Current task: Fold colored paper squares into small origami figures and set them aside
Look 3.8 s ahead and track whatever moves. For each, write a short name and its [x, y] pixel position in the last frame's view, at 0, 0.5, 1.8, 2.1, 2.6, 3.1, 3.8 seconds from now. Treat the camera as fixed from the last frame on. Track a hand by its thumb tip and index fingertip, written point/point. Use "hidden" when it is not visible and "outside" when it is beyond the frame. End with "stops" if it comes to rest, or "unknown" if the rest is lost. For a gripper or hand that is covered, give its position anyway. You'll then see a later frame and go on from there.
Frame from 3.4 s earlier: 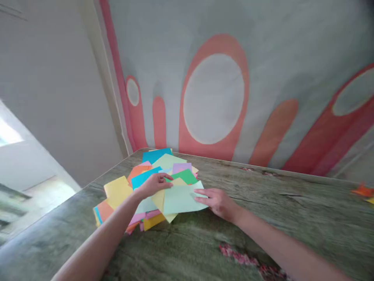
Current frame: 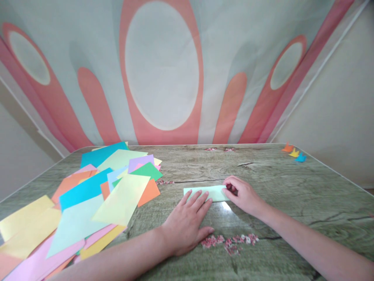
right hand: [226, 190]/[225, 190] [226, 190]/[220, 190] [219, 197]/[211, 193] [219, 196]/[211, 192] [219, 197]/[210, 193] [220, 197]/[210, 192] [219, 196]/[213, 188]

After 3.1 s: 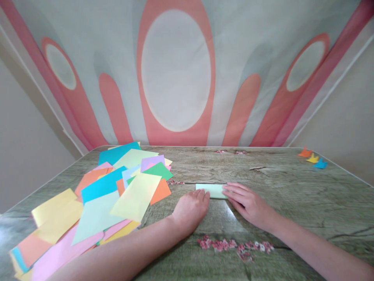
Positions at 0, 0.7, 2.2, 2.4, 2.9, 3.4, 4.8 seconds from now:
left hand: [203, 202]/[208, 195] [203, 202]/[208, 197] [217, 215]/[217, 194] [217, 215]/[217, 194] [219, 218]/[220, 196] [212, 215]/[209, 199] unknown
right hand: [232, 200]/[222, 195] [231, 199]/[224, 191] [234, 207]/[226, 202] [244, 204]/[239, 203] [237, 203]/[230, 200] [236, 205]/[225, 199] [234, 193]/[231, 185]

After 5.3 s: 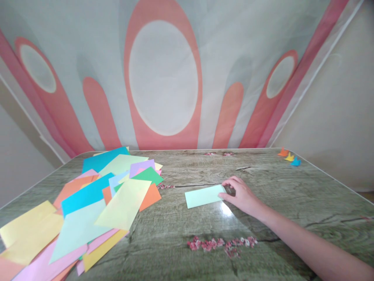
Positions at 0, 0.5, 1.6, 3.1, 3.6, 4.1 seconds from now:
pale green paper sheet: [205, 196] [207, 198] [211, 201] [210, 189] stops
right hand: [222, 194]/[223, 188] [222, 195]/[226, 194] [226, 200]/[216, 199] [221, 189]/[228, 197] [221, 191]/[222, 190] [216, 187]/[212, 181]

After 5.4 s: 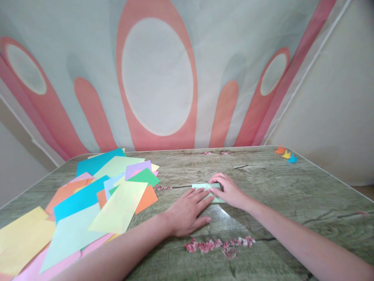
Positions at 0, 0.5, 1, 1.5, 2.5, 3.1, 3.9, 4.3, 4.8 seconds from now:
left hand: [210, 222]/[215, 199] [201, 203]/[209, 198] [201, 204]/[208, 199] [201, 204]/[208, 199] [205, 207]/[207, 198] stops
right hand: [213, 189]/[211, 185] [213, 189]/[211, 185] [213, 189]/[211, 185] [212, 189]/[210, 185] [209, 196]/[203, 188] [218, 186]/[211, 186] [216, 188]/[214, 187] [214, 189]/[210, 187] [209, 206]/[202, 195]

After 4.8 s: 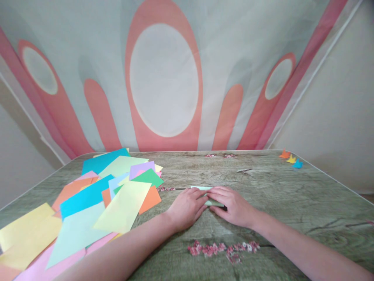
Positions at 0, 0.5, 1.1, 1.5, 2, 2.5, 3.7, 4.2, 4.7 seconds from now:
left hand: [209, 208]/[211, 200] [207, 207]/[209, 201] [204, 203]/[205, 200] [205, 206]/[204, 201] [207, 204]/[206, 198] [206, 204]/[206, 198] [206, 182]/[204, 187] stops
right hand: [213, 209]/[206, 197] [213, 208]/[205, 199] [214, 203]/[207, 197] [213, 205]/[207, 197] [214, 195]/[210, 198] [215, 195]/[214, 187] [215, 186]/[214, 187] stops

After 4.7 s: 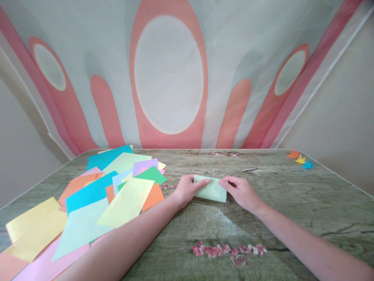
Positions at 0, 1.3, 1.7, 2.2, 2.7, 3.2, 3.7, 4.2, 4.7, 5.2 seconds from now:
pale green paper sheet: [210, 189] [219, 187] [219, 186] [218, 186] [217, 185] [214, 182] stops
left hand: [210, 180]/[208, 186] [220, 202]/[220, 188] [220, 200]/[219, 189] [215, 204]/[218, 194] [214, 202]/[218, 195] [211, 198]/[215, 192] [211, 199]/[215, 192] [211, 198]/[215, 191] [212, 200]/[216, 192] [218, 208]/[216, 196]
right hand: [221, 183]/[220, 189] [220, 177]/[218, 180] [218, 177]/[217, 179] [219, 176]/[218, 179] [220, 176]/[217, 178] [224, 193]/[216, 195] [222, 197]/[216, 196] [233, 197]/[230, 202] [230, 196]/[218, 193] [226, 197]/[220, 197]

